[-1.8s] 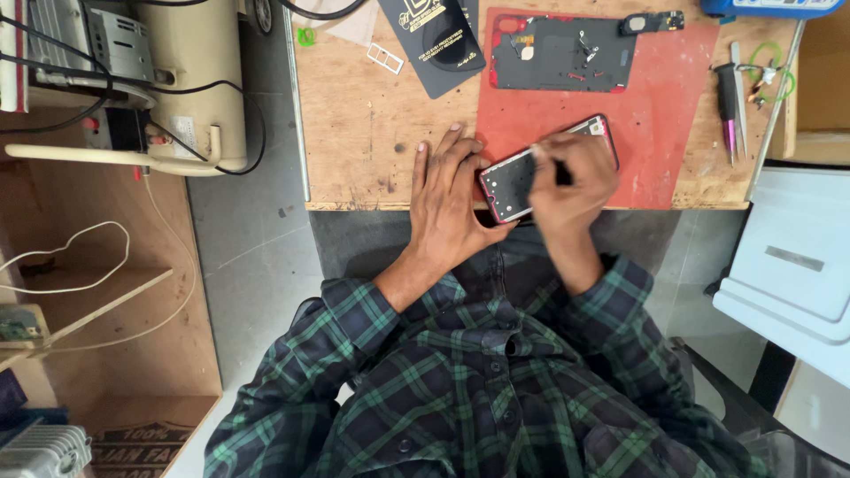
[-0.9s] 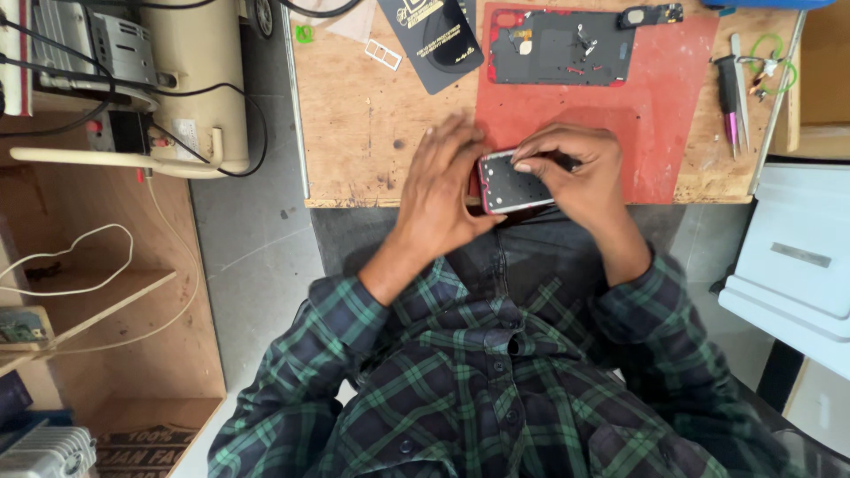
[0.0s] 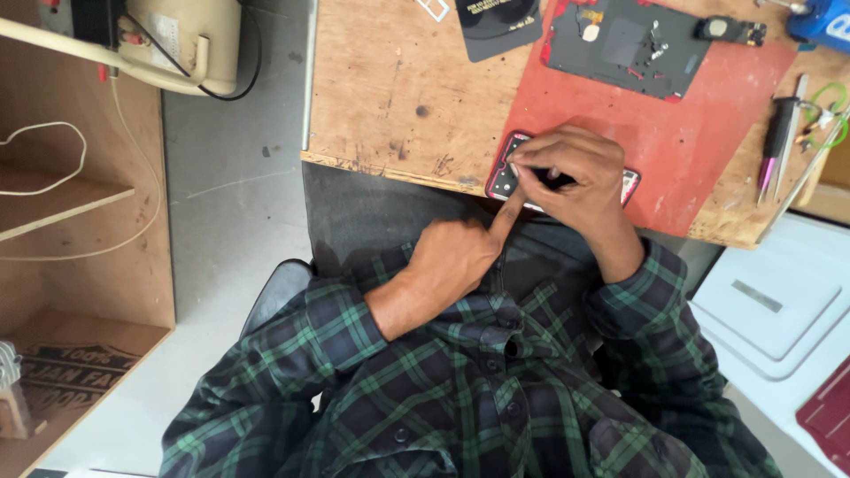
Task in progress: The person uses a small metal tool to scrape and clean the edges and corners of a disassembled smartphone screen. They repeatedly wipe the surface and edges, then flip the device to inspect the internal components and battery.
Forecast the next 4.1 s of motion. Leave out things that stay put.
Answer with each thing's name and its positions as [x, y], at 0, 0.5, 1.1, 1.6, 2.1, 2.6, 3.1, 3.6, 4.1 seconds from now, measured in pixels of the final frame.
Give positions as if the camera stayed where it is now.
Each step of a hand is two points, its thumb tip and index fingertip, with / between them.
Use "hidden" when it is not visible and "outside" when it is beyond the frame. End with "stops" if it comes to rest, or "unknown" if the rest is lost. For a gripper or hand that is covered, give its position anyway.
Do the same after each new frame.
small metal scraping blade: [511, 159] [518, 150] [520, 143] [521, 138] [531, 134] [520, 143] [530, 135] [526, 129] [577, 155]
right hand: [515, 163]/[523, 158] [524, 151]/[530, 146] [522, 147]/[533, 149] [526, 143]/[534, 144] [531, 142]/[541, 141] [522, 147]/[528, 145] [532, 135]/[543, 135] [531, 133]/[543, 130] [577, 153]/[585, 158]

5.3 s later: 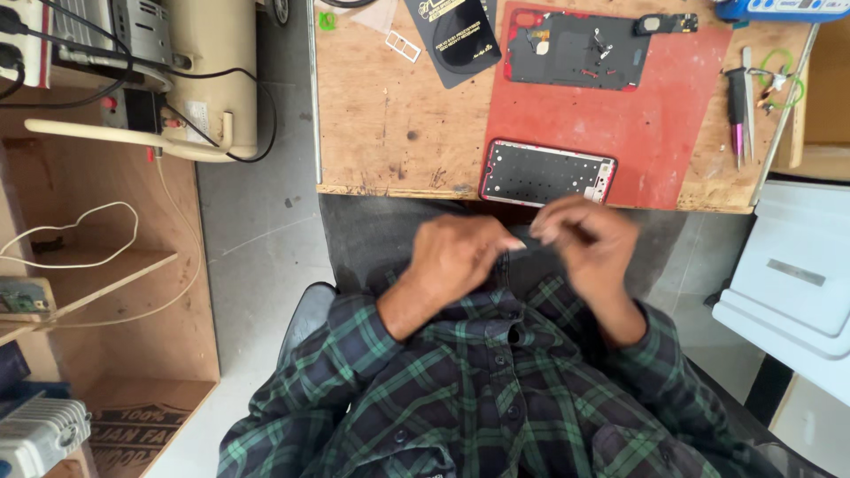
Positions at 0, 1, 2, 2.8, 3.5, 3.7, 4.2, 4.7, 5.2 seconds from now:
red-edged smartphone frame: [547, 177] [559, 186] [579, 150] stops
small metal scraping blade: [534, 236] [584, 126] [626, 155] [532, 157] stops
left hand: [508, 245]/[506, 245] [510, 225]/[514, 149] [545, 193]/[519, 128] [542, 200]/[517, 136] [541, 202]/[517, 137] [539, 200]/[518, 137] [541, 200]/[517, 136] [538, 193]/[518, 134] [533, 189]/[517, 135]
right hand: [547, 216]/[549, 217] [597, 116]/[610, 118] [633, 150]/[634, 146] [537, 152]/[540, 145] [537, 151]/[544, 146] [534, 153]/[540, 148] stops

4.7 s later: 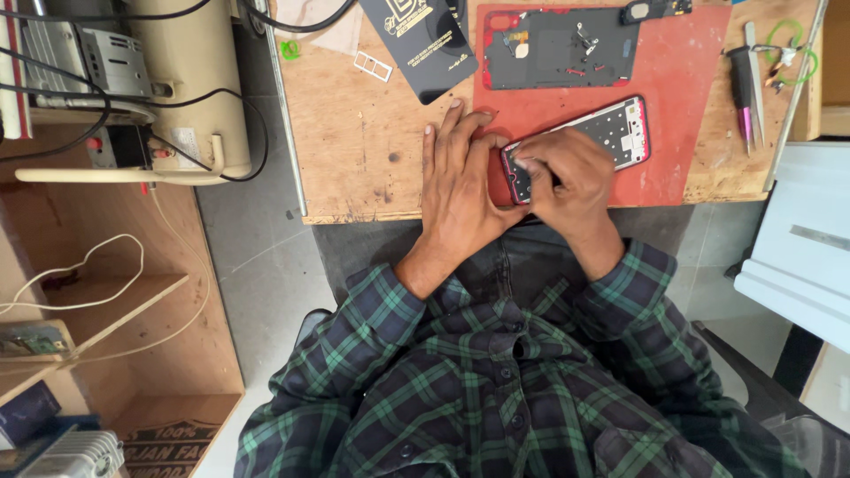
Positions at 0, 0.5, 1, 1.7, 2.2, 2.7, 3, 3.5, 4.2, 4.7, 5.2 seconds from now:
small metal scraping blade: [518, 162] [512, 159] [509, 155] [516, 168] [512, 162] [518, 177] [519, 180] [527, 163] stops
left hand: [528, 196]/[501, 136] [523, 192]/[500, 137] [523, 199]/[500, 137] [530, 204]/[502, 140] [527, 199]/[501, 139] [528, 200]/[501, 138] [528, 202]/[501, 141] [536, 205]/[507, 139] [520, 219]/[489, 141] [530, 208]/[498, 143] [527, 202]/[501, 143]
right hand: [525, 152]/[520, 149] [522, 157]/[517, 154] [522, 156]/[519, 153] [520, 162]/[525, 163] [518, 163]/[529, 163] [524, 177]/[539, 178] [525, 180]/[539, 183] [530, 159]/[534, 154] [536, 153]/[541, 152] [528, 158]/[538, 156] [527, 158]/[540, 158]

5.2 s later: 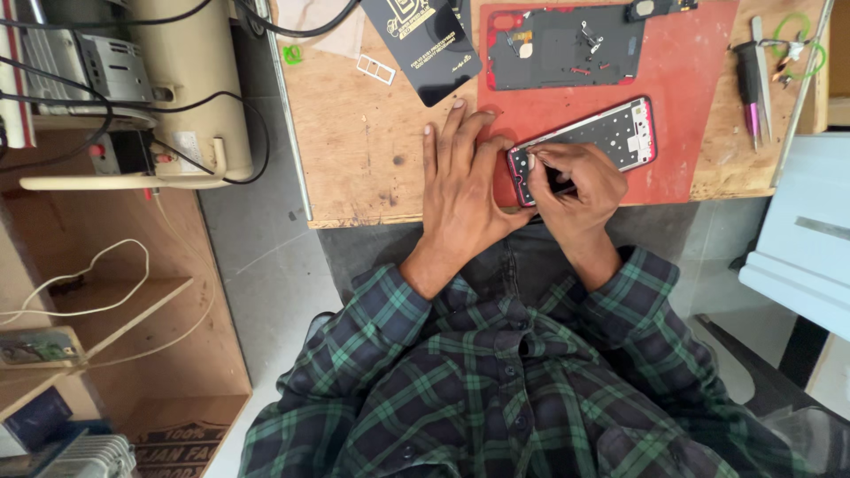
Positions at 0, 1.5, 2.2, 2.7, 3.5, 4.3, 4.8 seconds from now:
red-edged smartphone frame: [582, 151] [593, 143] [599, 143] [594, 145] stops
left hand: [534, 201]/[507, 141] [542, 203]/[521, 139] stops
right hand: [534, 155]/[547, 156] [643, 101]/[642, 122] [589, 126]/[596, 141] [629, 112]/[638, 127] [542, 152]/[556, 159] [534, 147]/[549, 148] [542, 147]/[558, 152]

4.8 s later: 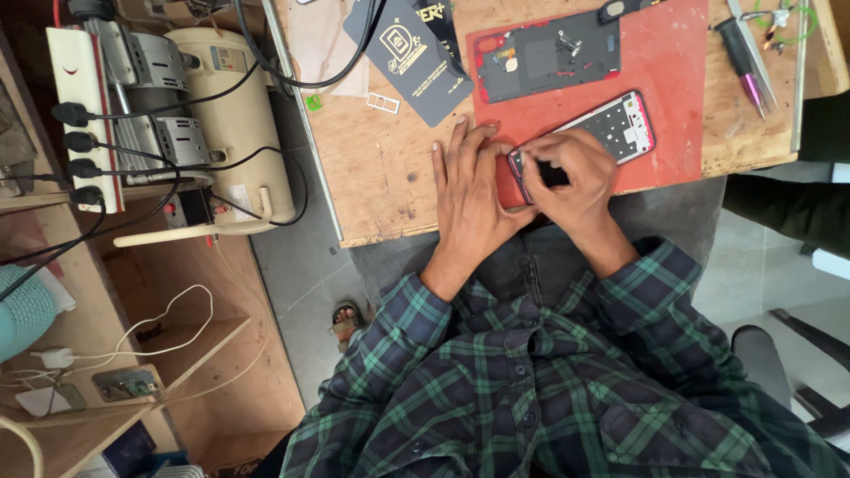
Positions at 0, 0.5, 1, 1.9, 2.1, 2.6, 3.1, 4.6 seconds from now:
red-edged smartphone frame: [580, 147] [577, 146] [577, 146] [576, 151] [575, 150] [570, 151] [574, 152] [564, 181]
small metal scraping blade: [522, 155] hidden hidden hidden hidden hidden [711, 102] hidden
left hand: [537, 205]/[507, 148] [533, 205]/[504, 148] [530, 205]/[502, 149] [530, 206]/[505, 150] [525, 192]/[501, 144] [527, 207]/[499, 150] [532, 206]/[498, 143] [562, 256]/[577, 187]
right hand: [529, 153]/[543, 155] [603, 104]/[608, 117] [612, 122]/[612, 119] [645, 109]/[641, 109] [520, 174]/[521, 175] [585, 118]/[592, 129] [695, 119]/[701, 91] [582, 107]/[560, 87]

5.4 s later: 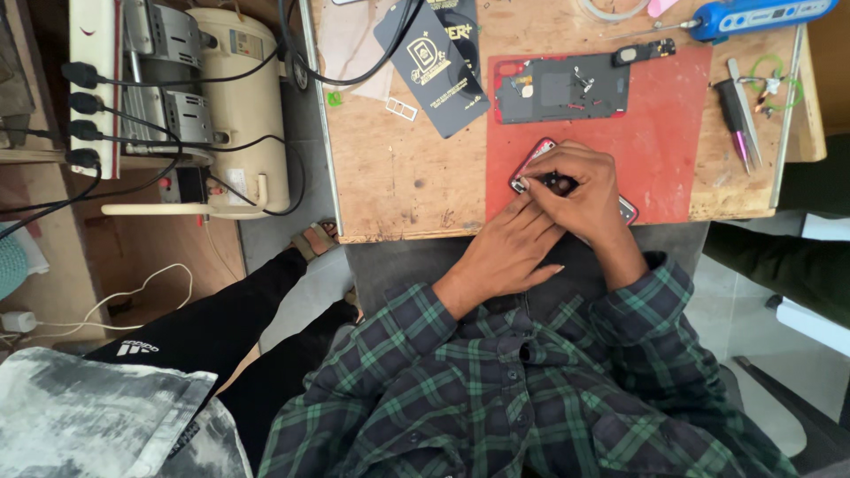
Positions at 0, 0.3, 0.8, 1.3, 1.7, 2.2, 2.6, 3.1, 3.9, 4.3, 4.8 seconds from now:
small metal scraping blade: [523, 181] [521, 183] [521, 179] [518, 178] [526, 182] [531, 185] [529, 170] [521, 178] [532, 159] [551, 138] hidden
left hand: [560, 270]/[564, 212] [559, 273]/[562, 212] [561, 274]/[565, 211] [562, 273]/[564, 211] [560, 246]/[565, 220] [483, 189]/[487, 190] [552, 251]/[545, 229] [552, 274]/[564, 223] [556, 282]/[567, 222] stops
right hand: [529, 181]/[532, 173] [526, 182]/[532, 176] [522, 184]/[527, 176] [526, 178]/[529, 171] [530, 177]/[537, 174] [538, 179]/[543, 176] [533, 170]/[535, 165] [528, 175]/[531, 168] [535, 160]/[541, 156] [545, 145]/[553, 144] [538, 161]/[547, 166]

